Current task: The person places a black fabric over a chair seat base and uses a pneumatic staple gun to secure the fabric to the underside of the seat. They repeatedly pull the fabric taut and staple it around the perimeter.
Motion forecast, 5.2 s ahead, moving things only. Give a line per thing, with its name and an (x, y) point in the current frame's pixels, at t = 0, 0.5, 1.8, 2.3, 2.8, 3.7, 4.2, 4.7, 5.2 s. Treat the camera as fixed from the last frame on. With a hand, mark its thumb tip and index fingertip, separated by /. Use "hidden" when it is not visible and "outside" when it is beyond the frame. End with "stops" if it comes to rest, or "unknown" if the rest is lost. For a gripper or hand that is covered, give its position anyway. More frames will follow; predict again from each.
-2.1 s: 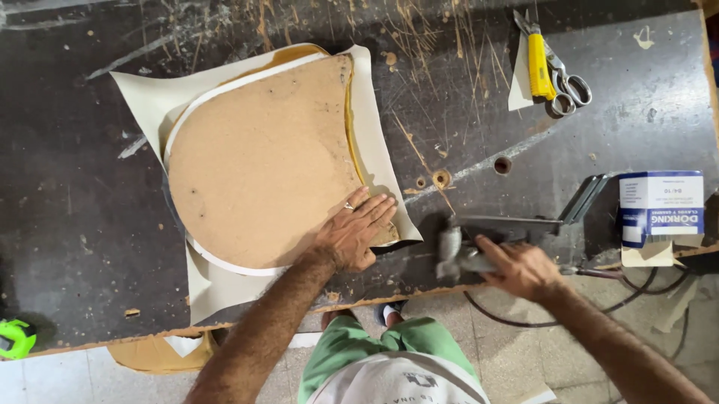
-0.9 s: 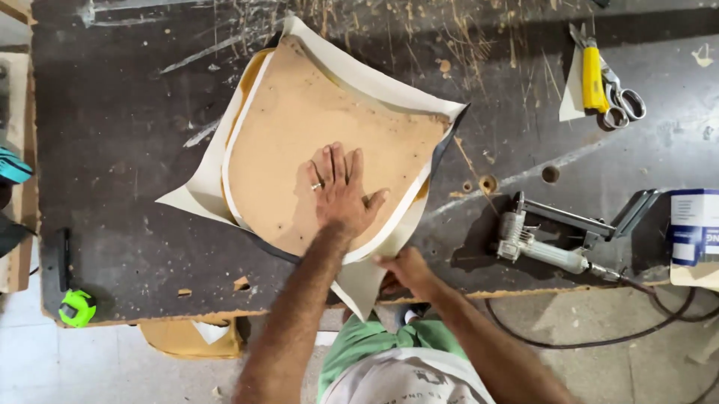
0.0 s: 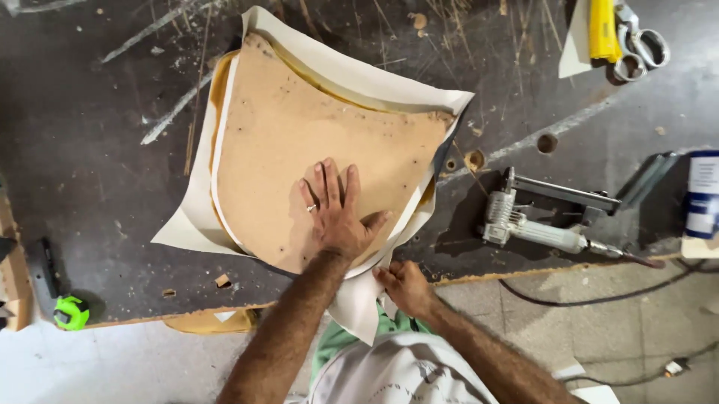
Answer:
pneumatic staple gun: (539, 219) (539, 219) (539, 219) (539, 219) (539, 220) (436, 289) (429, 268) (413, 275) (404, 284)
left hand: (389, 215)/(354, 167) (394, 213)/(355, 167) (381, 212)/(358, 176) (376, 291)/(362, 229) (377, 267)/(364, 230) (357, 272)/(355, 226) (357, 270)/(355, 226) (345, 275)/(353, 227) (332, 277)/(353, 226)
right hand: (375, 271)/(388, 291) (392, 256)/(385, 247) (366, 260)/(370, 274) (376, 251)/(378, 248) (516, 250)/(518, 219) (440, 332)/(407, 312) (441, 307)/(413, 276) (426, 313)/(397, 280) (415, 321)/(393, 285)

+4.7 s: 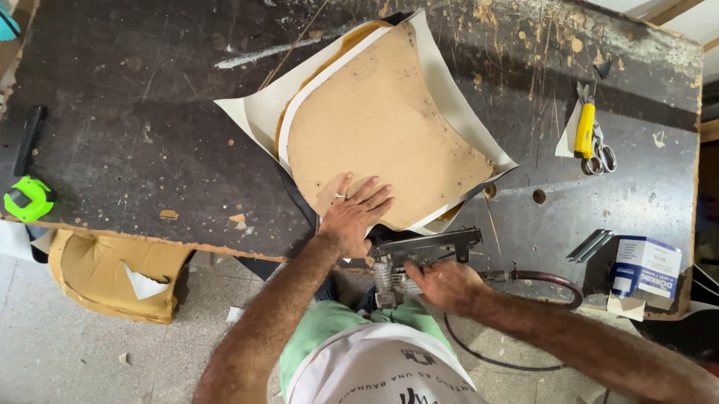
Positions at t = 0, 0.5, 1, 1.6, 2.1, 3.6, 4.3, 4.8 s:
wooden chair seat with foam and black fabric cover: (376, 132) (377, 134) (375, 135) (374, 136) (388, 142) (373, 139) (375, 145) (377, 147)
pneumatic staple gun: (420, 265) (412, 269) (505, 262) (516, 253) (516, 253) (516, 244) (478, 236) (472, 237)
left hand: (371, 242)/(393, 201) (359, 240)/(393, 201) (368, 247)/(393, 200) (450, 191)/(432, 150) (446, 205)/(424, 156) (428, 225)/(430, 180) (427, 225)/(431, 180) (423, 228)/(432, 180)
right hand: (425, 300)/(408, 263) (415, 304)/(404, 267) (491, 288)/(488, 252) (420, 223)/(416, 239) (421, 234)/(423, 257) (505, 274)/(510, 235) (480, 270)/(453, 248) (477, 265)/(457, 237)

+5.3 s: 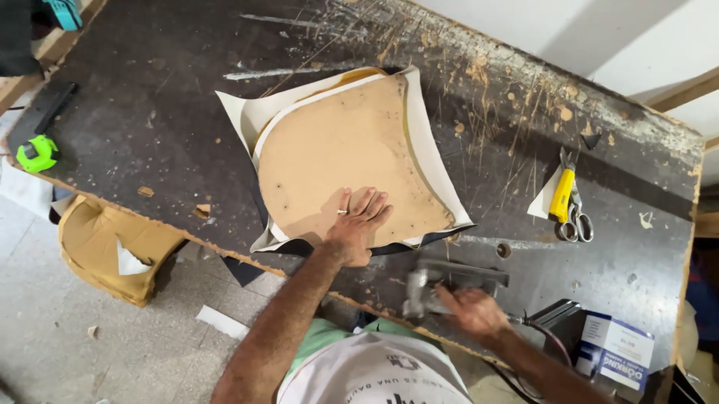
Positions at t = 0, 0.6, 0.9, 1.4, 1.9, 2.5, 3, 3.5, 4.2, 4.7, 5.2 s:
pneumatic staple gun: (452, 290) (457, 294) (457, 294) (460, 296) (453, 297) (416, 281) (414, 281) (409, 280) (398, 285) (387, 287) (383, 288)
left hand: (367, 255)/(391, 208) (333, 266)/(372, 221) (342, 244)/(370, 223) (362, 257)/(375, 225) (360, 256)/(376, 222) (361, 260)/(377, 223) (361, 257)/(376, 222) (355, 257)/(375, 222) (343, 251)/(374, 223) (339, 262)/(361, 229) (326, 257)/(336, 241)
right hand: (442, 317)/(438, 285) (351, 261)/(347, 273) (349, 267)/(347, 277) (438, 318)/(442, 283) (456, 334)/(445, 283) (408, 316)/(390, 277) (413, 314)/(395, 275) (408, 313)/(393, 272) (398, 312)/(383, 278) (383, 319)/(375, 281) (378, 322)/(369, 285)

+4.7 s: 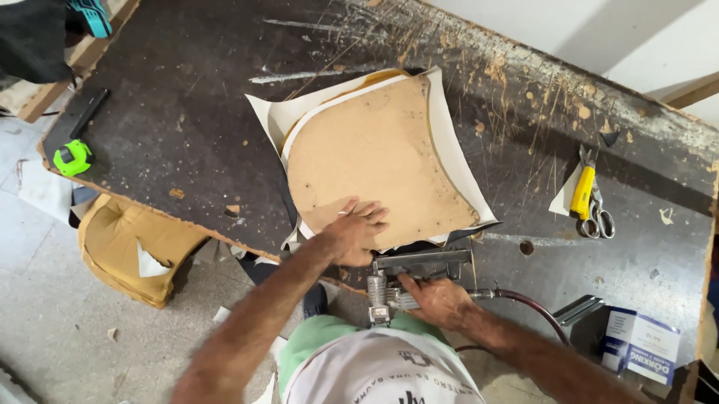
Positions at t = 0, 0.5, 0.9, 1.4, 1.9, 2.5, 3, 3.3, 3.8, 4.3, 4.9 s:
pneumatic staple gun: (413, 284) (409, 285) (405, 287) (401, 287) (397, 289) (436, 302) (472, 299) (469, 308) (484, 301) (482, 311) (472, 315)
left hand: (367, 260)/(387, 227) (353, 255)/(362, 240) (359, 245)/(362, 241) (361, 245)/(363, 240) (365, 245)/(364, 242) (358, 242)/(367, 225) (430, 312)/(417, 315) (451, 320)/(426, 334) (472, 289)/(460, 300) (470, 303)/(441, 297) (483, 304)/(457, 299)
right hand: (410, 315)/(402, 278) (405, 319)/(395, 282) (404, 321)/(396, 285) (399, 320)/(390, 285) (394, 320)/(384, 283) (421, 331)/(422, 289) (479, 298)/(491, 275) (468, 306)/(485, 292) (492, 315)/(500, 335) (492, 341)/(489, 334) (542, 334)/(548, 330)

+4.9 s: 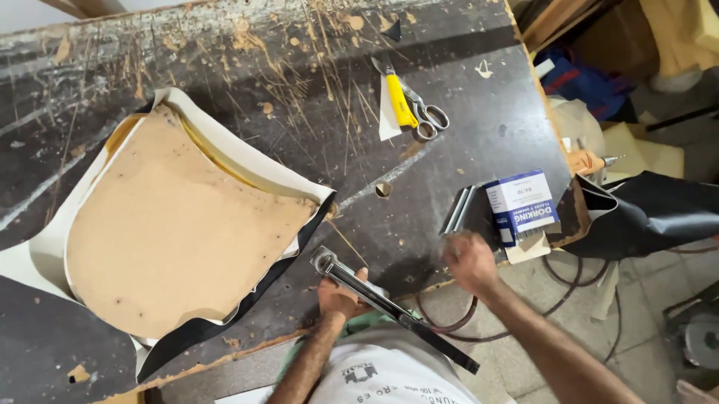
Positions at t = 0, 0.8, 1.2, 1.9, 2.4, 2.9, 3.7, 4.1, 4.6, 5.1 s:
pneumatic staple gun: (365, 292) (366, 284) (358, 278) (356, 271) (359, 252) (371, 228) (314, 289) (318, 295) (306, 304) (295, 313)
strip of metal staples: (455, 210) (370, 272) hidden hidden hidden hidden hidden hidden hidden hidden
left hand: (376, 269)/(359, 275) (350, 270)/(352, 275) (358, 275)/(355, 277) (366, 265)/(351, 272) (366, 274)/(356, 280) (253, 326)/(217, 275) (240, 306)/(223, 273) (239, 293)/(231, 271) stops
right hand: (437, 257)/(441, 249) (384, 293)/(375, 271) (363, 297)/(357, 277) (467, 301)/(449, 298) (413, 233)/(404, 235) (367, 261)/(350, 221) (313, 337)/(283, 313) (321, 334)/(289, 309) (309, 343)/(283, 317) (297, 354)/(271, 327)

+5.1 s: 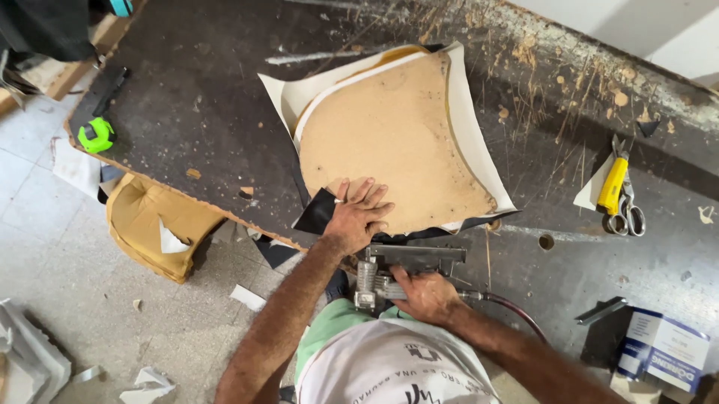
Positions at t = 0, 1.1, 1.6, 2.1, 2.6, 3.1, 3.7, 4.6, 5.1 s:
pneumatic staple gun: (404, 275) (405, 276) (497, 293) (499, 302) (499, 302) (495, 292) (486, 281) (479, 266) (476, 267)
left hand: (388, 226)/(395, 206) (387, 225)/(394, 206) (400, 228)/(400, 203) (439, 214)/(459, 195) (433, 219)/(449, 203) (441, 236)/(450, 201) (441, 235)/(449, 201) (440, 235)/(450, 203) (438, 217)/(446, 200)
right hand: (395, 306)/(393, 269) (398, 309)/(397, 268) (470, 283)/(475, 275) (443, 236)/(440, 241) (429, 240)/(427, 248) (470, 315)/(483, 268) (472, 312)/(462, 272) (474, 298)/(465, 260) (467, 297)/(461, 263)

